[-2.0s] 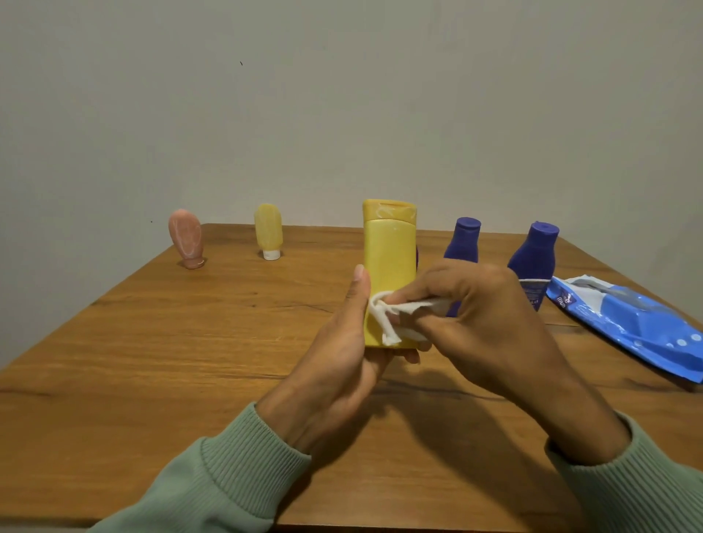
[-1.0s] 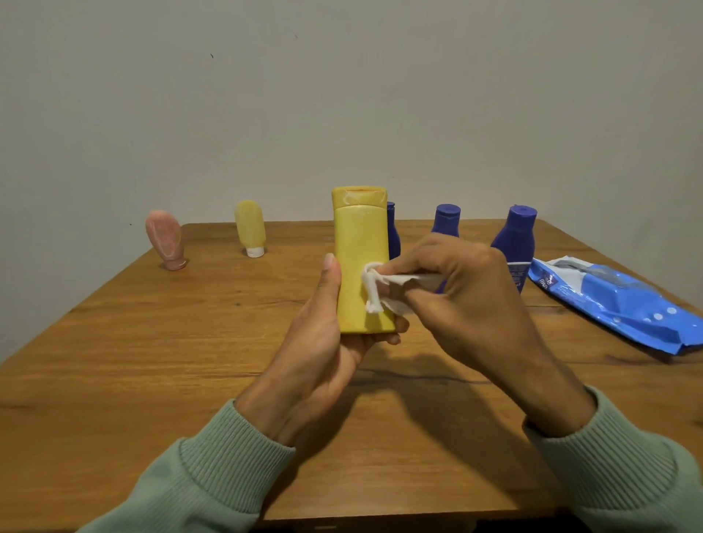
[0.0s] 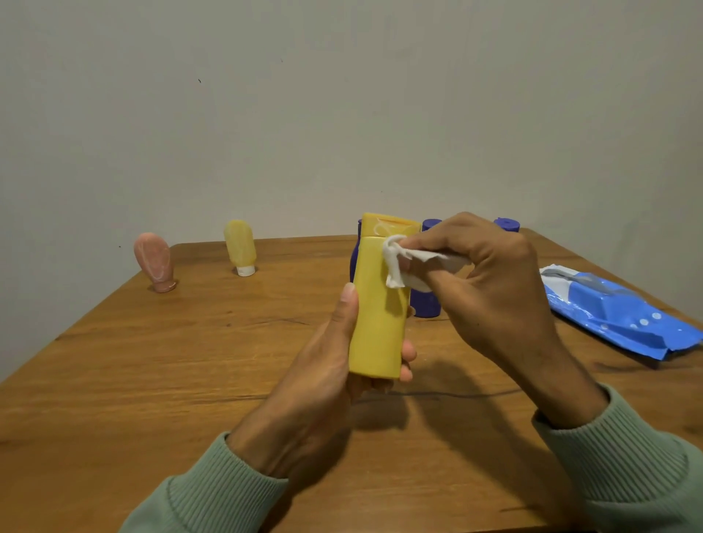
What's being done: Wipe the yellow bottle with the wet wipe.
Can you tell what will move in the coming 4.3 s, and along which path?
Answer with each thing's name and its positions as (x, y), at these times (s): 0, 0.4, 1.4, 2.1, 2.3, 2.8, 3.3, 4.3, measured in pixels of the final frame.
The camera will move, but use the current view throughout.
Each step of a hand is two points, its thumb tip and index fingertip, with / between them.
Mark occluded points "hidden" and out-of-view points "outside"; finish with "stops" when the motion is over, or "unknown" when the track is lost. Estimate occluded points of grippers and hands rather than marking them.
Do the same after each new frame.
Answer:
large yellow plastic bottle: (382, 297) (396, 305) (407, 305) (401, 303) (393, 301) (386, 299) (385, 300) (393, 313)
white wet wipe: (409, 262) (421, 248) (430, 234) (438, 231) (426, 243) (436, 236) (438, 232) (430, 247)
left hand: (354, 288)/(408, 318) (370, 297)/(415, 328) (384, 305)/(414, 333) (374, 294)/(418, 327) (366, 289)/(418, 324) (356, 283)/(421, 319) (356, 282)/(428, 318) (369, 295)/(423, 335)
right hand: (410, 253)/(402, 229) (423, 243)/(414, 219) (434, 232)/(428, 206) (438, 225)/(434, 199) (427, 235)/(426, 210) (423, 229)/(431, 206) (428, 225)/(433, 201) (422, 243)/(422, 223)

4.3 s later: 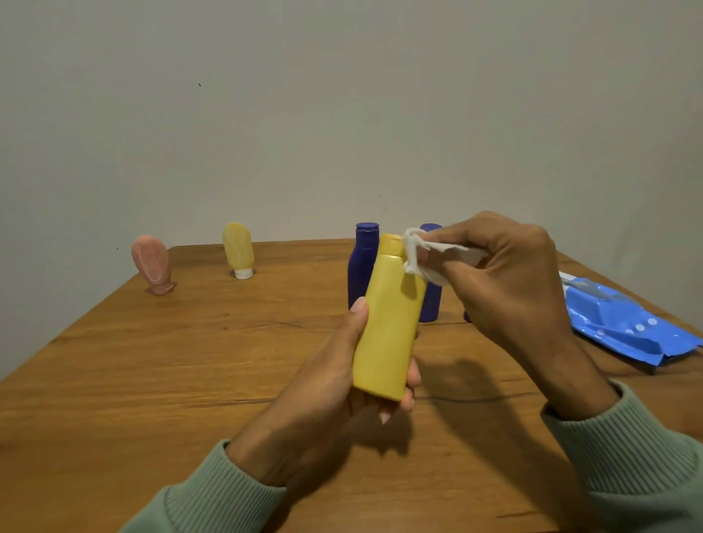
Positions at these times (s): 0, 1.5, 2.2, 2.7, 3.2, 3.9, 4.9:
large yellow plastic bottle: (391, 318) (369, 296) (367, 299) (388, 314) (380, 301) (360, 294) (358, 291)
white wet wipe: (428, 252) (377, 329) (380, 345) (382, 293) (369, 344) stops
left hand: (367, 300)/(421, 340) (344, 290)/(398, 317) (344, 293)/(389, 310) (355, 301)/(408, 330) (337, 293)/(411, 329) (346, 297)/(390, 307) (331, 290)/(379, 294)
right hand: (420, 248)/(420, 228) (373, 320)/(360, 305) (377, 338)/(359, 327) (384, 285)/(372, 267) (358, 346)/(343, 330) (367, 346)/(349, 333) (367, 346)/(351, 333)

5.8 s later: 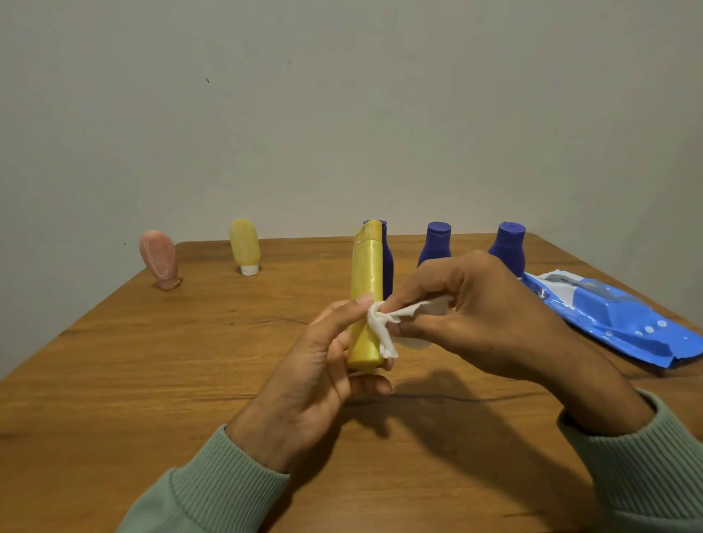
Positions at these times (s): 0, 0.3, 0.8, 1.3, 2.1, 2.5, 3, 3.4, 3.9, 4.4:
large yellow plastic bottle: (367, 293) (368, 299) (365, 294) (356, 292) (354, 291) (371, 297) (373, 295) (388, 302) (404, 314) (394, 308)
white wet wipe: (393, 324) (401, 319) (395, 327) (391, 325) (371, 335) (372, 306) (365, 310) (372, 297) (419, 248) (403, 272)
left hand: (381, 302)/(389, 303) (382, 317)/(378, 292) (335, 277)/(380, 288) (327, 290)/(369, 295) (326, 290)/(370, 302) (338, 298)/(380, 295) (347, 299)/(390, 298) (367, 303)/(411, 310) (380, 303)/(419, 325) (370, 298)/(415, 316)
right hand: (385, 322)/(372, 304) (394, 318)/(384, 303) (386, 324)/(375, 311) (388, 323)/(371, 305) (368, 328)/(351, 314) (372, 308)/(361, 287) (368, 308)/(354, 285) (380, 295)/(362, 271) (424, 251)/(413, 222) (413, 266)/(393, 243)

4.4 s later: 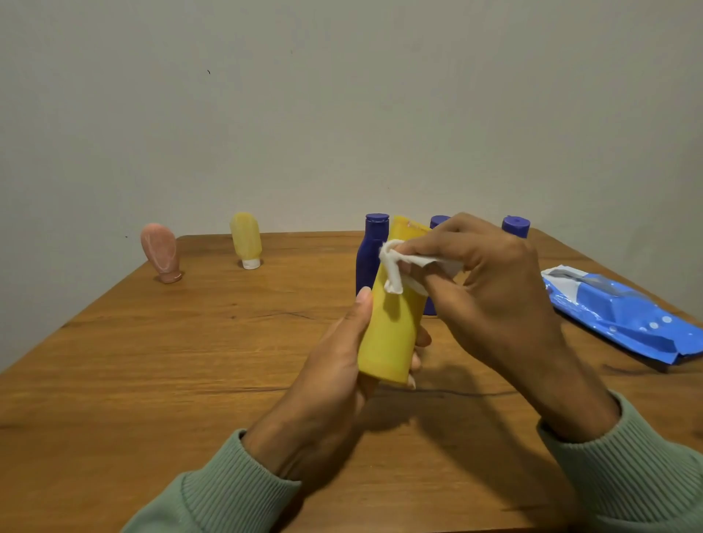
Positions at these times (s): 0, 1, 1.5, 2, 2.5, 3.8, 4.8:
large yellow plastic bottle: (397, 301) (392, 300) (389, 301) (375, 289) (382, 298) (383, 297) (370, 291)
white wet wipe: (405, 265) (432, 244) (427, 243) (397, 282) (409, 262) (405, 277) (394, 292)
left hand: (372, 291)/(418, 309) (365, 285)/(413, 301) (366, 281)/(426, 301) (351, 275)/(409, 286) (358, 279)/(417, 299) (356, 281)/(407, 293) (348, 283)/(380, 288)
right hand: (416, 258)/(396, 236) (434, 239)/(429, 218) (427, 235)/(423, 218) (400, 273)/(384, 256) (412, 253)/(403, 233) (402, 267)/(392, 250) (389, 284)/(379, 267)

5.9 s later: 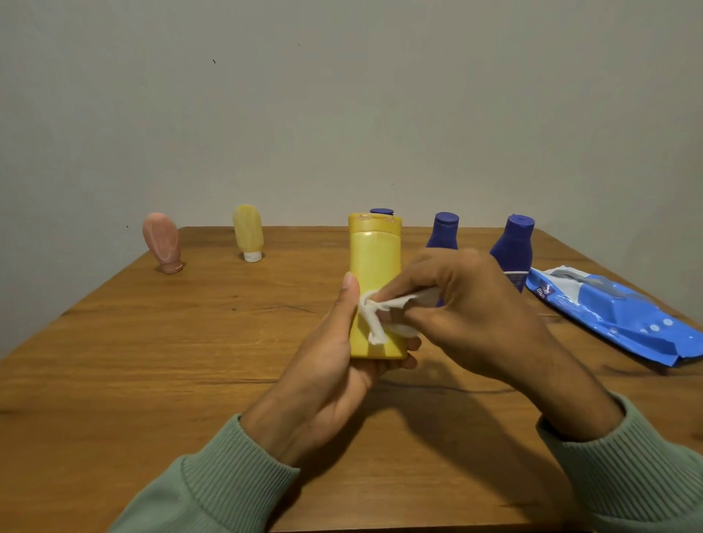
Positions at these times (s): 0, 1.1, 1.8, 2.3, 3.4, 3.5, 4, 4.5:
large yellow plastic bottle: (376, 286) (390, 292) (374, 284) (382, 283) (405, 299) (400, 296) (399, 289) (352, 284)
white wet wipe: (384, 312) (395, 278) (379, 306) (384, 291) (395, 258) (381, 280) (421, 250) (393, 294)
left hand: (357, 279)/(395, 290) (368, 280)/(416, 299) (348, 278)/(395, 288) (355, 276)/(401, 283) (389, 292)/(422, 309) (386, 291)/(419, 310) (381, 283)/(416, 294) (349, 274)/(369, 283)
right hand: (386, 302)/(367, 286) (398, 275)/(387, 255) (380, 303)/(365, 284) (385, 288)/(375, 267) (406, 263)/(389, 239) (390, 286)/(370, 263) (421, 245)/(413, 221) (393, 290)/(373, 272)

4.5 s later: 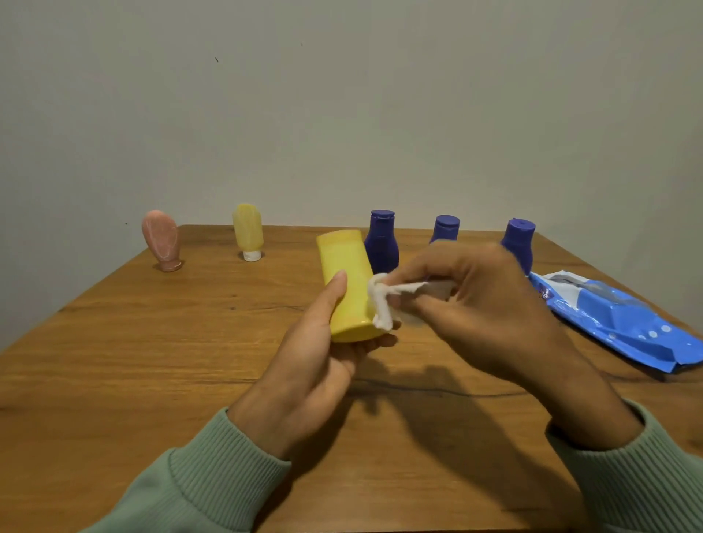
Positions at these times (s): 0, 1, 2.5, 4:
large yellow plastic bottle: (351, 286) (333, 299) (326, 299) (326, 297)
white wet wipe: (393, 297) (341, 330) (347, 325) (352, 319)
left hand: (349, 275)/(369, 285) (351, 288)/(360, 296) (346, 287)/(355, 295) (347, 285)/(357, 290)
right hand: (393, 292)/(374, 274) (344, 337)/(340, 323) (344, 328)/(345, 313) (349, 323)/(350, 306)

